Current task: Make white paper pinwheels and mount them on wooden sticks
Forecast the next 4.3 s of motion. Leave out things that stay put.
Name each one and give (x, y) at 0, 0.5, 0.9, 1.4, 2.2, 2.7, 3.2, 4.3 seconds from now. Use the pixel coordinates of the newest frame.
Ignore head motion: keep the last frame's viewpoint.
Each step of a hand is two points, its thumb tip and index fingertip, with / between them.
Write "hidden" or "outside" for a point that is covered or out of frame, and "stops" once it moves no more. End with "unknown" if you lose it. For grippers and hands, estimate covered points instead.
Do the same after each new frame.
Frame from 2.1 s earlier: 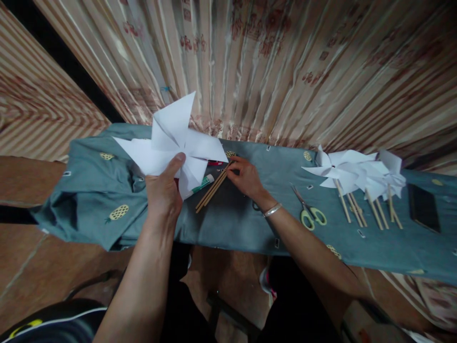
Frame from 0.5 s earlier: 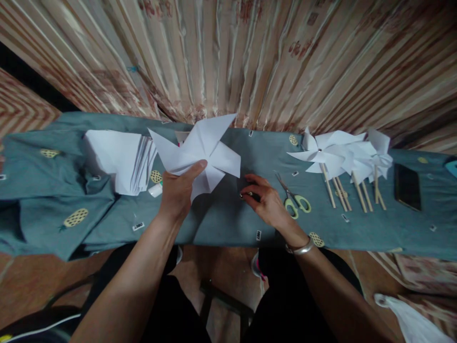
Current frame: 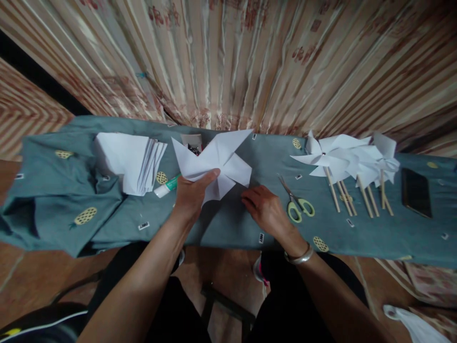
white paper pinwheel: (217, 167) (221, 168) (232, 175) (236, 177) (235, 180) (233, 181) (235, 182) (241, 191)
metal thumbtack: (245, 197) (243, 199) (246, 191) (243, 185) (240, 188) (242, 188) (242, 190) hidden
left hand: (222, 170)/(214, 158) (228, 173)/(221, 162) (239, 183)/(232, 172) (243, 185)/(238, 177) (243, 189)/(238, 181) (245, 191)/(238, 178) (243, 189)/(238, 180) (246, 198)/(240, 189)
right hand: (243, 199)/(238, 199) (247, 201)/(242, 201) (249, 192)/(243, 192) (248, 188)/(245, 189) (245, 190)/(242, 190) (245, 190)/(243, 189) (245, 190)/(251, 185) (246, 199)/(255, 171)

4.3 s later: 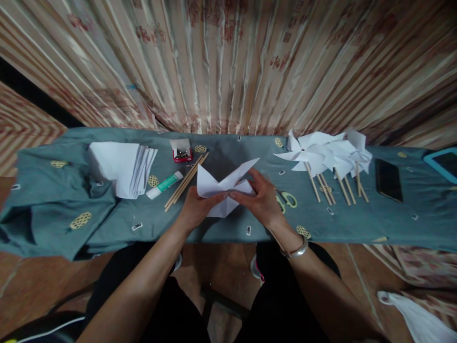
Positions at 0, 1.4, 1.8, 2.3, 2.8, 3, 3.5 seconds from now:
white paper pinwheel: (225, 188) (213, 190) (214, 192) (229, 186) (242, 201) (246, 203) (242, 207)
left hand: (229, 193)/(225, 186) (215, 196)/(209, 191) (216, 201)/(212, 193) (192, 197)/(193, 189) (195, 176)/(200, 170) (196, 171)/(198, 168) (200, 167)/(201, 169)
right hand: (229, 194)/(237, 169) (216, 196)/(219, 183) (217, 196)/(221, 182) (232, 186)/(237, 173) (250, 202)/(250, 189) (255, 204)/(253, 191) (250, 208)/(246, 191)

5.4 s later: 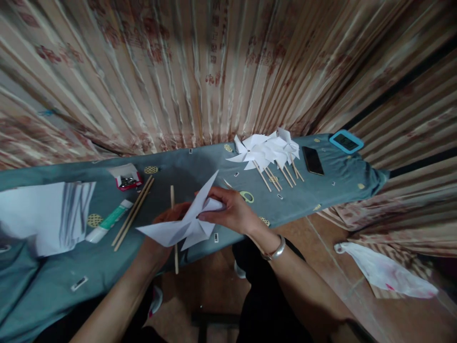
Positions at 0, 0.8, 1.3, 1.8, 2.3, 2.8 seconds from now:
white paper pinwheel: (190, 220) (191, 228) (191, 238) (198, 238) (198, 241) (197, 242)
wooden stick: (175, 238) (189, 214) (189, 218) stops
left hand: (188, 210)/(192, 211) (191, 220)/(196, 216) (187, 225)/(191, 219) (190, 228)/(193, 221) (190, 228)/(191, 221) (189, 228)/(188, 221)
right hand: (197, 220)/(196, 203) (210, 222)/(200, 212) (209, 231)/(197, 213) (209, 230)/(199, 213) (206, 237)/(199, 216) (205, 234)/(196, 218)

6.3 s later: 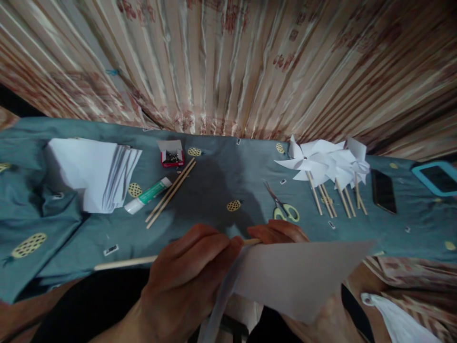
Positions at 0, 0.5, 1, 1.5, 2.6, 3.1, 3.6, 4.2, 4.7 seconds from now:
white paper pinwheel: (266, 274) (246, 241) (228, 226) (210, 176) (232, 151) (227, 146) (232, 152) (234, 153) (237, 160)
metal thumbtack: hidden hidden hidden (212, 173) (234, 151) (228, 145) (233, 151) (235, 153) (239, 160)
wooden stick: (175, 255) (188, 232) (200, 227) hidden (215, 205) (214, 195) (218, 197) (215, 218) (216, 222)
left hand: (228, 246)/(248, 242) (226, 229)/(241, 227) (231, 224)/(231, 218) (200, 186)/(194, 179) (220, 207)/(220, 197) (216, 203)/(216, 195) (219, 206)/(219, 200) (222, 209)/(223, 207) (221, 215)/(220, 210)
right hand: (261, 266)/(250, 244) (267, 239)/(246, 212) (248, 229)/(256, 189) (264, 199)/(255, 188) (205, 228)/(199, 233) (247, 204)/(247, 221) (258, 197)/(259, 200) (230, 210)/(228, 215) (290, 183)/(294, 164)

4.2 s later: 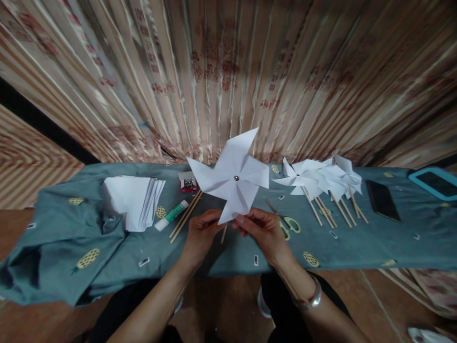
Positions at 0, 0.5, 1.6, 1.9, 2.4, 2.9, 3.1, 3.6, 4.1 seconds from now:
wooden stick: (226, 228) (227, 231) (226, 234) (226, 235) (230, 218) (230, 215) (225, 238) (228, 223) (231, 220)
right hand: (235, 217)/(234, 223) (276, 197)/(279, 183) (232, 240)/(223, 248) (291, 195)/(294, 182) (265, 207)/(264, 210) (243, 220)/(238, 229) (232, 226)/(224, 232) (286, 202)/(290, 188) (258, 214)/(258, 211)

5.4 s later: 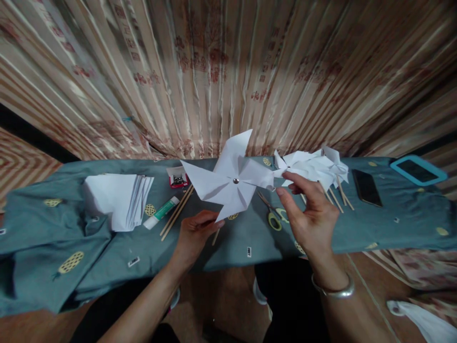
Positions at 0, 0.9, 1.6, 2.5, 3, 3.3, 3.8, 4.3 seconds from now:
white paper pinwheel: (234, 181) (234, 179) (236, 180) (241, 162) (267, 159) (299, 162) (285, 166) (282, 169)
metal thumbtack: (236, 181) (236, 179) (238, 180) (241, 162) (269, 158) (299, 161) (284, 165) (282, 168)
wooden stick: (218, 231) (224, 212) (222, 232) (241, 217) (269, 210) (306, 196) (298, 192) (294, 190)
left hand: (224, 222)/(224, 220) (224, 221)/(225, 216) (228, 222)/(229, 220) (246, 215)/(238, 205) (246, 216)/(240, 205) (238, 219)/(231, 209) (231, 220)/(228, 212) (222, 237)/(226, 233)
right hand: (278, 191)/(282, 174) (240, 216)/(245, 221) (228, 224)/(228, 219) (232, 235)/(230, 235) (263, 227)/(263, 234) (305, 213)/(305, 219) (301, 203)/(302, 208) (286, 205)/(285, 204)

